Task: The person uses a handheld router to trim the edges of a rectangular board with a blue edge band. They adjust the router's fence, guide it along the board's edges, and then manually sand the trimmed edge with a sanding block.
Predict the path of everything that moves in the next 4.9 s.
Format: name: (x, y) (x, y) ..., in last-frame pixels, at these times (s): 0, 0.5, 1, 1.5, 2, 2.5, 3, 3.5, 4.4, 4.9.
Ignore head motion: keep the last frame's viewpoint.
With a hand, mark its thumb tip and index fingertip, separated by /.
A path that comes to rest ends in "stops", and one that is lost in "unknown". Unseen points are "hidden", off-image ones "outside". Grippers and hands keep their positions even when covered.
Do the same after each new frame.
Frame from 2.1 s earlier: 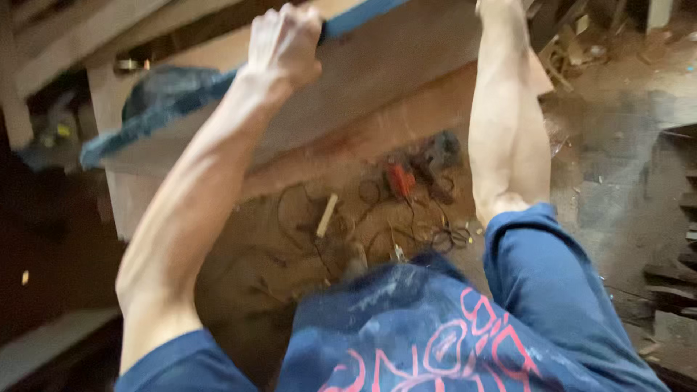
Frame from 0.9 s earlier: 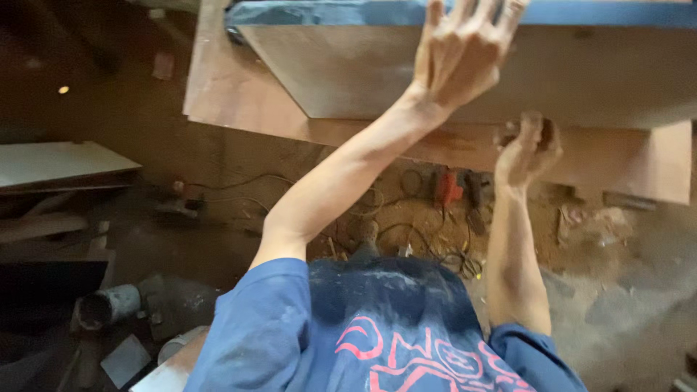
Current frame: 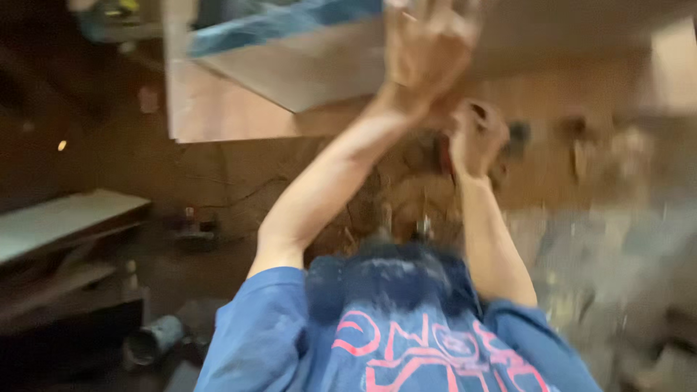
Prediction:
rectangular board with blue edge band: (457, 38) (458, 57) (458, 79) (482, 31) (450, 8) (427, 14) (442, 57) (459, 88) (491, 84) (467, 96)
right hand: (465, 104)/(462, 102) (465, 232)/(464, 234) (511, 213)/(507, 211) (518, 79)/(512, 88) (472, 74)/(467, 82) (493, 77)/(473, 82) (488, 123)/(490, 130) (492, 135)/(493, 147) (482, 142)/(473, 146) (461, 253)/(457, 257)

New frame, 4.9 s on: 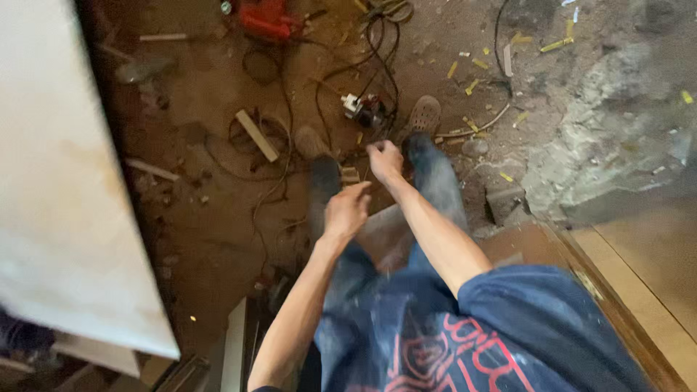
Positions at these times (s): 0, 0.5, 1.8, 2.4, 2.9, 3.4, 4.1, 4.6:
rectangular board with blue edge band: (49, 163) (49, 163) (49, 163) (49, 163) (49, 163) (49, 163) (69, 178) (84, 161)
grey handheld router with fence: hidden hidden (317, 186) (265, 185) (258, 215) (284, 290) (273, 205) (272, 201)
left hand: (368, 194)/(368, 178) (358, 143)/(354, 141) (157, 388)/(174, 346) (57, 342)/(53, 332) (54, 316)/(4, 321) (8, 325)/outside outside outside
right hand: (370, 146)/(375, 145) (368, 125)/(370, 104) (215, 385)/(205, 342) outside/(148, 368) outside outside (166, 355)/(169, 337) (155, 329)/(159, 311)

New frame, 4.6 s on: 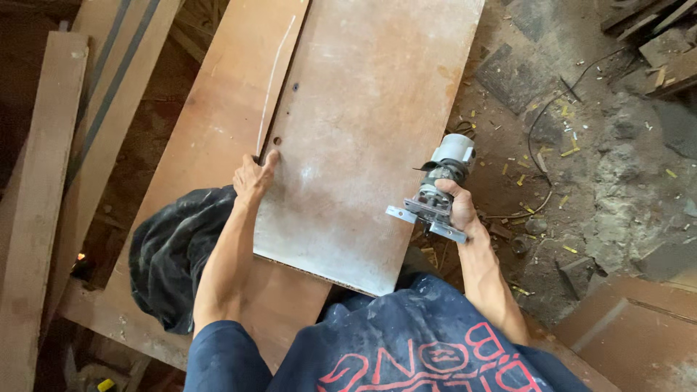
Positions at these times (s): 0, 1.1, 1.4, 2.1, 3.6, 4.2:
rectangular board with blue edge band: (365, 114) (365, 109) (363, 118) (367, 124) (338, 104) (309, 87)
grey handheld router with fence: (444, 180) (438, 180) (449, 179) (460, 185) (426, 155) (392, 158)
left hand: (276, 154)/(254, 161) (273, 152)/(251, 167) (279, 155)/(258, 171) (284, 163)/(262, 171) (255, 145)/(236, 165) (197, 59)/(161, 91)
right hand: (439, 183)/(428, 184) (423, 189)/(421, 183) (433, 186)/(429, 181) (447, 198)/(439, 192) (407, 168)/(405, 159) (381, 157)/(372, 160)

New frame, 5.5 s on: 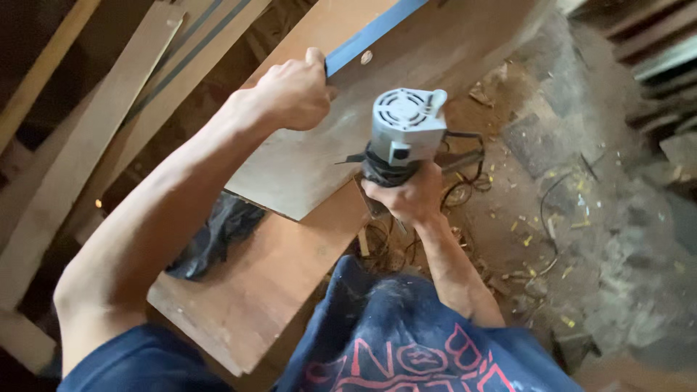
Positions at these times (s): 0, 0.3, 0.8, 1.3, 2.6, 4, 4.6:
rectangular board with blue edge band: (392, 76) (376, 94) (375, 98) (385, 108) (346, 152) (278, 182) (277, 183)
grey handheld router with fence: (401, 147) (350, 162) (338, 167) (347, 170) (378, 231) (209, 156) (212, 140)
left hand: (334, 92)/(308, 72) (366, 87)/(342, 41) (356, 118)/(359, 106) (353, 97)/(346, 81) (265, 186)/(258, 170) (276, 191)/(284, 171) (281, 181)/(294, 172)
right hand: (367, 179)/(387, 150) (318, 193)/(356, 155) (308, 189)/(352, 149) (317, 204)/(339, 171) (328, 252)/(358, 220) (162, 156)/(227, 172) (175, 134)/(231, 160)

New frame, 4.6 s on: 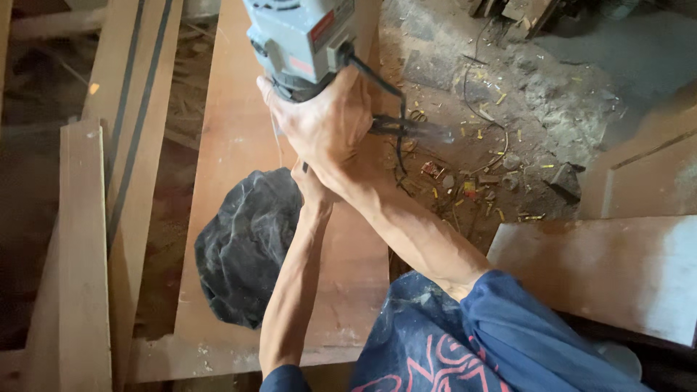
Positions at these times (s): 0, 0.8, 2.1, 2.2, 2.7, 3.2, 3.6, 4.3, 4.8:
rectangular board with blue edge band: (310, 158) (333, 121) (334, 87) (331, 92) (329, 79) (337, 41) (329, 33) (325, 52) (318, 55)
grey handheld router with fence: (305, 54) (322, 52) (448, 94) (448, 98) (416, 91) (418, 77) (418, 71) (422, 70) (420, 77)
left hand: (313, 152)/(318, 140) (326, 146)/(310, 128) (328, 132)/(291, 117) (323, 122)/(283, 109) (301, 101)/(280, 105) (324, 108)/(289, 113) (296, 103)/(274, 110) (256, 127)/(245, 136) (238, 131)/(233, 146)
right hand: (265, 82)/(332, 54) (275, 37)/(340, 8) (409, 123)/(437, 95) (412, 129)/(436, 105) (393, 128)/(403, 97) (405, 115)/(406, 86) (404, 112)/(406, 81) (405, 105)/(407, 87) (406, 109)/(406, 95)

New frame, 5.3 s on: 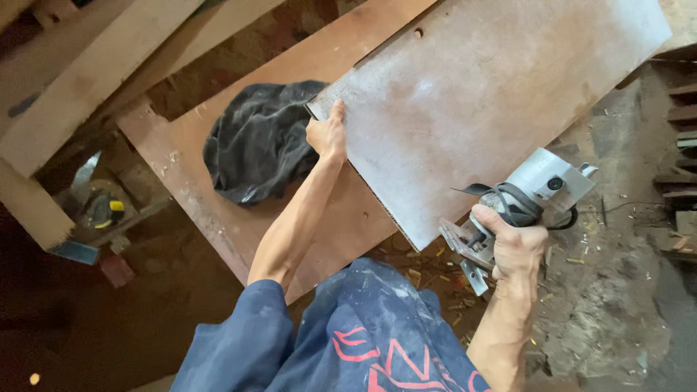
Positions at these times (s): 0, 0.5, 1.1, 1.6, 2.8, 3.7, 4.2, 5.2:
rectangular board with blue edge band: (495, 93) (491, 105) (462, 127) (416, 135) stops
grey handheld router with fence: (526, 199) (512, 204) (509, 222) (499, 253) (424, 338) (430, 323) (428, 317) (417, 308)
left hand: (340, 101)/(330, 110) (338, 131)/(335, 142) (362, 166)/(336, 174) (530, 222)/(523, 217) (427, 367)/(435, 325) (451, 348)/(432, 310) (443, 341)/(426, 301) (432, 328)/(413, 289)
right hand: (480, 208)/(496, 200) (470, 212)/(483, 204) (466, 234)/(478, 228) (463, 279)/(500, 247) (475, 360)/(448, 363) (486, 328)/(484, 328) (481, 325)/(479, 331) (470, 315)/(470, 319)

